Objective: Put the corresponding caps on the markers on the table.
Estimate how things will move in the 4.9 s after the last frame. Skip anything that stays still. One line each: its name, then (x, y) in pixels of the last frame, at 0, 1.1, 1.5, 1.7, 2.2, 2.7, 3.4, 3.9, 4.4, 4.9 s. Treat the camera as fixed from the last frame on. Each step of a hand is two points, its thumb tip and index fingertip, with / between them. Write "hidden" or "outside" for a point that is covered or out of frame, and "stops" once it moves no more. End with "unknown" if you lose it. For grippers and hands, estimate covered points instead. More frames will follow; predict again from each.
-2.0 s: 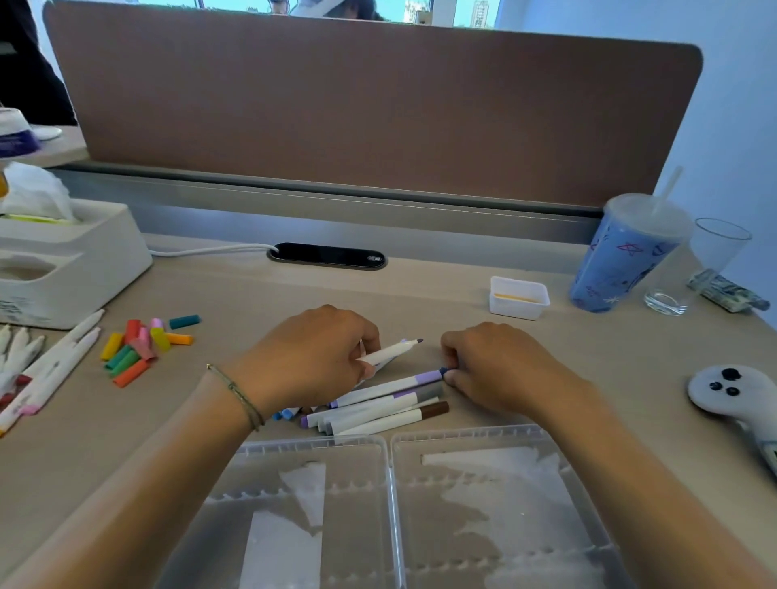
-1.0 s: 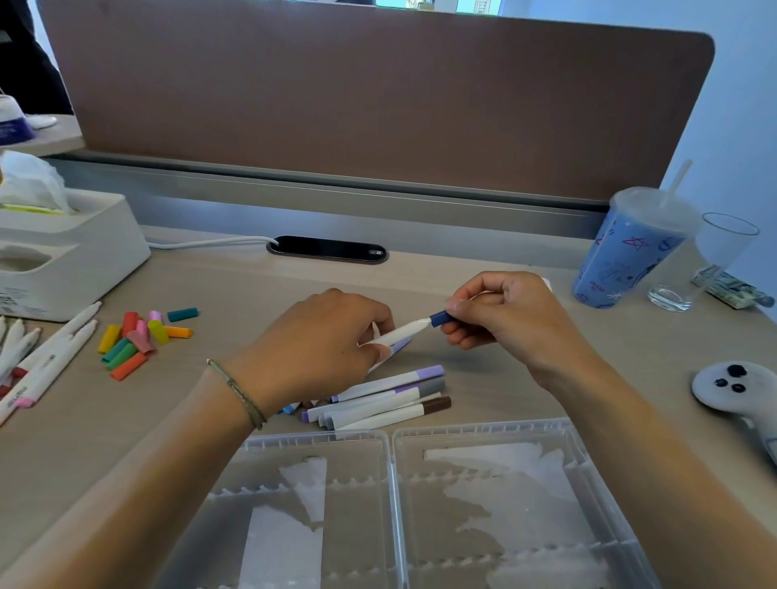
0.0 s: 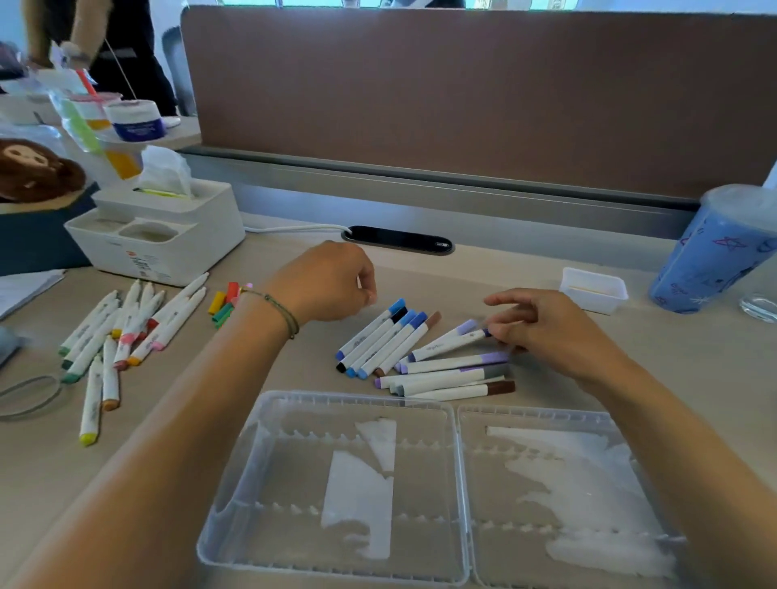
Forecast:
navy marker cap: (488, 332) hidden hidden hidden hidden (505, 339) stops
white marker with royal blue tip: (364, 334) (364, 334) (338, 329) (330, 321) (375, 281) (429, 289) (433, 292) (429, 270) (429, 268) (429, 277)
sky blue marker cap: (397, 306) (397, 306) (367, 306) (357, 292) (409, 253) (471, 273) (468, 286) (483, 267) (467, 281) (462, 288)
white marker with sky blue tip: (384, 351) (384, 351) (382, 353) (382, 352) (375, 340) (439, 301) (443, 307) (435, 286) (435, 286) (432, 292)
royal blue marker cap: (418, 319) (418, 319) (414, 323) (410, 320) (438, 321) (467, 292) hidden hidden hidden (524, 299)
left hand: (373, 291)/(373, 295) (352, 315)/(355, 320) (348, 332)/(335, 319) (343, 323)/(327, 317) (380, 280)/(379, 293) (426, 293)/(437, 309) (424, 292)/(432, 314) (413, 272)/(423, 293) (423, 274)/(430, 290) (426, 284)/(434, 288)
right hand: (492, 324)/(482, 304) (421, 317)/(411, 327) (414, 319)/(407, 323) (406, 321)/(396, 325) (411, 323)/(405, 328) (463, 284)/(462, 293) (467, 262)/(468, 302) (483, 241)/(504, 287) (467, 257)/(469, 300) (515, 275)/(485, 262)

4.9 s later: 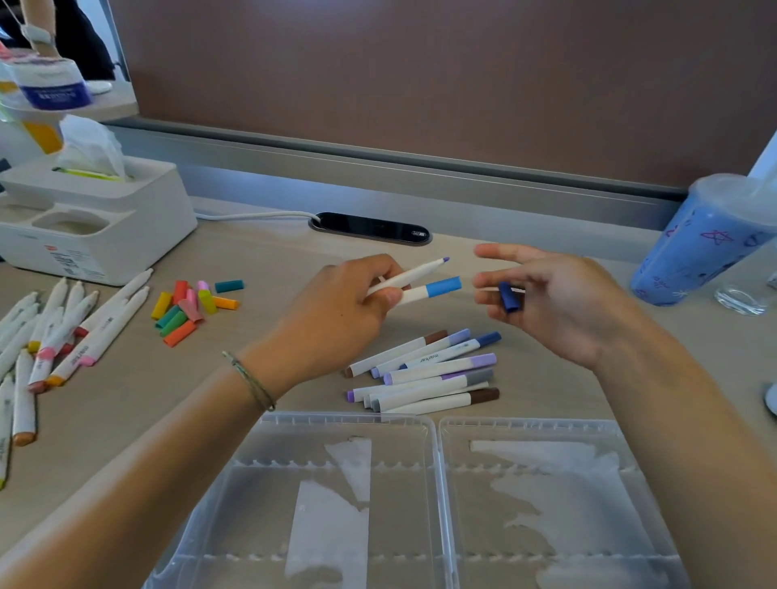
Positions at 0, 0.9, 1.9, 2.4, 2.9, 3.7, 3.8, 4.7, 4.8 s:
white marker with royal blue tip: (408, 277) (423, 298) (367, 341) hidden hidden hidden hidden hidden hidden
sky blue marker cap: (443, 287) (467, 308) (416, 342) (410, 335) (404, 328) stops
white marker with sky blue tip: (412, 295) (432, 315) (391, 350) hidden hidden hidden hidden hidden hidden
royal blue marker cap: (509, 296) (464, 282) (408, 317) stops
white marker with hot pink end: hidden hidden hidden hidden (48, 316) (89, 282) (90, 271) (119, 314) (117, 312)
light pink marker cap: (203, 285) (203, 285) (203, 285) hidden hidden hidden hidden (163, 280) (163, 285)
left hand: (404, 285)/(413, 289) (425, 304)/(430, 312) (384, 327)/(363, 324) (96, 323)/(114, 320) (52, 317)/(44, 336) (96, 289)/(103, 288) (97, 275)/(103, 286) (110, 319)/(141, 290) (110, 317)/(137, 289)
right hand: (501, 272)/(469, 258) (471, 264)/(469, 257) (408, 297)/(382, 303) (188, 327)/(160, 335) (173, 307)/(136, 323) (197, 289)/(196, 291) (201, 285)/(201, 291) (182, 276)/(172, 285) (186, 279)/(169, 279)

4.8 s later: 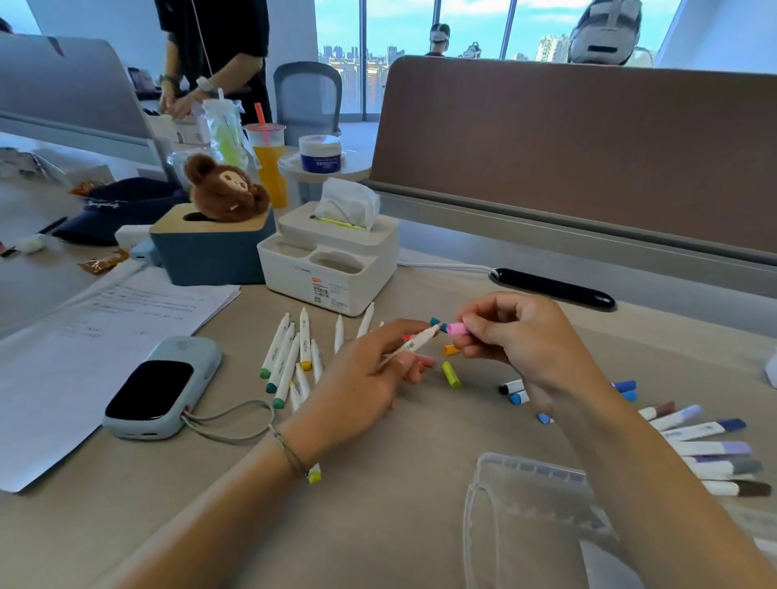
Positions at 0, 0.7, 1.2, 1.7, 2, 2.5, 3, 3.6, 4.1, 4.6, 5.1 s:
white marker with hot pink end: (412, 345) (413, 347) (460, 371) (504, 410) (447, 412) stops
light pink marker cap: (456, 328) (436, 326) (476, 301) (508, 352) (444, 363) stops
white marker with orange end: (360, 369) (360, 369) (360, 369) (360, 369) (360, 369) (356, 345) (361, 348) (358, 346) (380, 366) (415, 344) (415, 343)
orange marker cap: (452, 350) (452, 350) (452, 350) (452, 350) (452, 350) (452, 350) (455, 353) (460, 356) (455, 359) (450, 319) (447, 314)
left hand: (405, 348)/(432, 328) (412, 356)/(428, 329) (400, 333)/(415, 322) (370, 351)/(352, 358) (380, 366)/(348, 357) (365, 352)/(350, 370) (370, 350)/(369, 370) (368, 333)/(378, 320) (395, 348)/(398, 345) (411, 352)/(430, 353) (424, 356)/(434, 345)
right hand: (466, 324)/(457, 323) (447, 320)/(441, 314) (467, 304)/(461, 302) (497, 348)/(501, 350) (488, 344)/(486, 347) (443, 333)/(432, 331) (397, 345)/(401, 335) (464, 344)/(451, 341) (454, 366)/(451, 357) (458, 303)/(459, 309) (451, 288)/(451, 300)

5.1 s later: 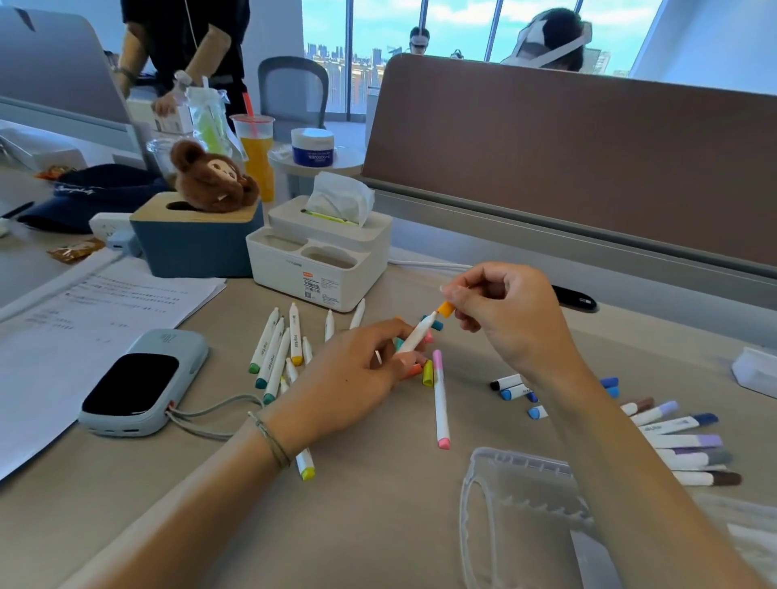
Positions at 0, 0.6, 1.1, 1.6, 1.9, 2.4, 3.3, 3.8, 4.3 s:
white marker with orange end: (415, 336) (396, 344) (456, 344) (466, 415) stops
orange marker cap: (446, 308) (420, 289) (473, 287) (464, 362) stops
white marker with light pink end: (373, 353) (373, 353) (373, 353) (381, 346) (382, 339) (371, 344) (427, 331) (436, 333) (416, 366)
hot pink marker cap: (418, 334) (418, 334) (418, 334) (418, 334) (418, 334) (418, 334) (475, 302) (468, 303) (440, 306)
left hand: (422, 351)/(432, 340) (423, 351)/(391, 316) (367, 302)/(368, 311) (377, 338)/(374, 340) (380, 352)/(376, 327) (373, 342)/(376, 320) (415, 338)/(427, 342) (428, 340)/(437, 338) (431, 365)/(404, 343)
right hand: (448, 284)/(448, 295) (400, 333)/(407, 268) (459, 315)/(461, 266) (450, 387)/(448, 341) (453, 362)/(451, 341) (432, 339)/(420, 313) (486, 300)/(469, 305) (478, 296)/(464, 303) (417, 343)/(424, 279)

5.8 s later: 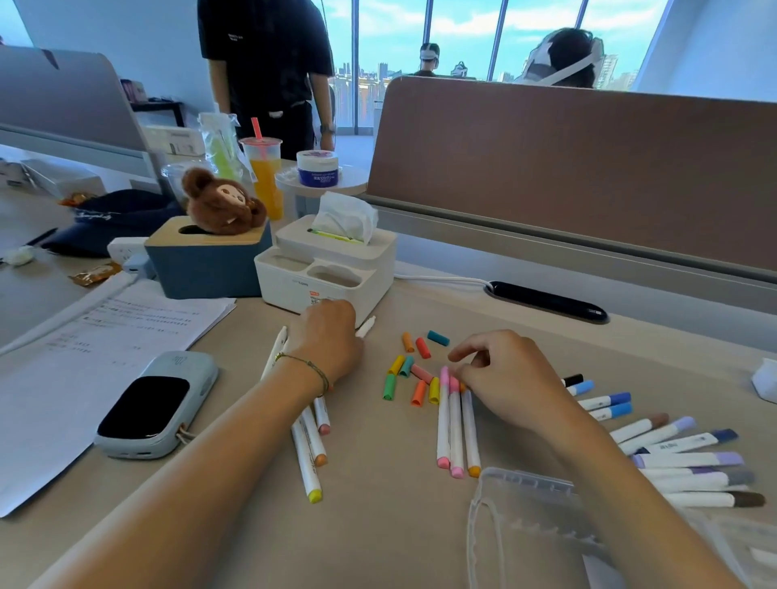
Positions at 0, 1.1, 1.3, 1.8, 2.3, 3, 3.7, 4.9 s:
white marker with red end: (363, 329) (387, 374) (413, 358) (420, 364) (413, 381) (420, 410) (409, 447) (409, 447)
red marker cap: (422, 347) (447, 328) (445, 339) (438, 346) (431, 320) (439, 353) (429, 394) (429, 394)
white marker with coral end: (335, 346) (335, 346) (335, 346) (335, 346) (335, 346) (329, 356) (325, 362) (368, 351)
left hand: (360, 332)/(342, 323) (403, 347)/(415, 347) (408, 359)/(428, 355) (422, 370)/(433, 347) (424, 359)/(420, 329) (346, 356)/(328, 378) (347, 343)/(311, 355) (380, 334)/(376, 362)
right hand: (451, 359)/(447, 350) (455, 333)/(441, 332) (455, 340)/(433, 340) (448, 334)/(426, 343) (417, 347)/(423, 289) (415, 369)/(426, 344) (445, 364)/(438, 372) (411, 388)/(403, 379)

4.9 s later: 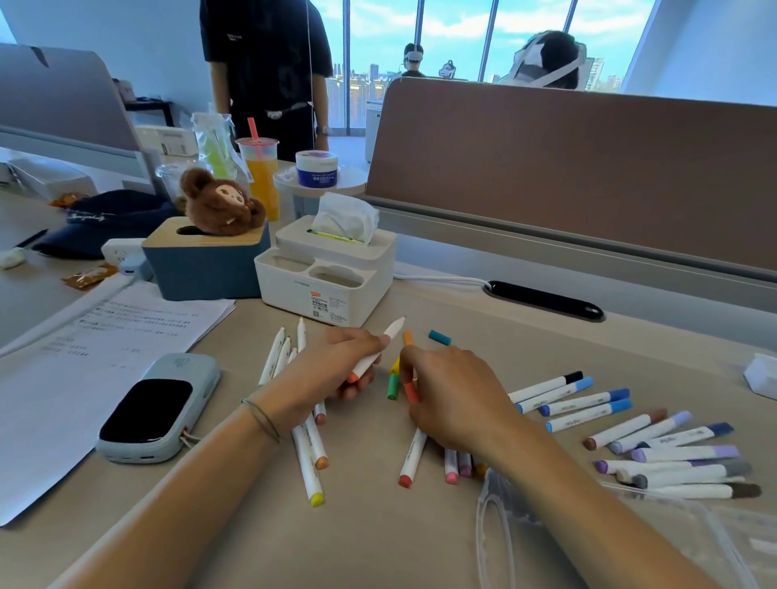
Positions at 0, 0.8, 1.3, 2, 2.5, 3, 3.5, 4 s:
white marker with coral end: (375, 350) (404, 381) (430, 381) (438, 417) (437, 418) stops
coral marker cap: (410, 391) (452, 340) (452, 321) (455, 366) (444, 372) (444, 373) stops
white marker with dusty pink end: (319, 410) (319, 410) (319, 410) (319, 410) (345, 385) (388, 362) (384, 360) (397, 371)
dusty pink marker cap: (426, 368) (426, 368) (426, 368) (426, 368) (426, 368) (426, 368) (435, 353) (445, 336)
left hand: (385, 333)/(381, 361) (424, 368)/(421, 382) (440, 375)/(425, 370) (329, 340)/(315, 357) (351, 365)/(332, 378) (383, 343)/(386, 358) (381, 339)/(385, 356) (397, 348)/(406, 365)
right hand: (416, 387)/(408, 378) (460, 330)/(463, 329) (425, 353)/(454, 311) (444, 363)/(455, 334) (444, 354)/(441, 352) (428, 353)/(428, 349) (417, 356)/(419, 350) (454, 323)/(447, 322)

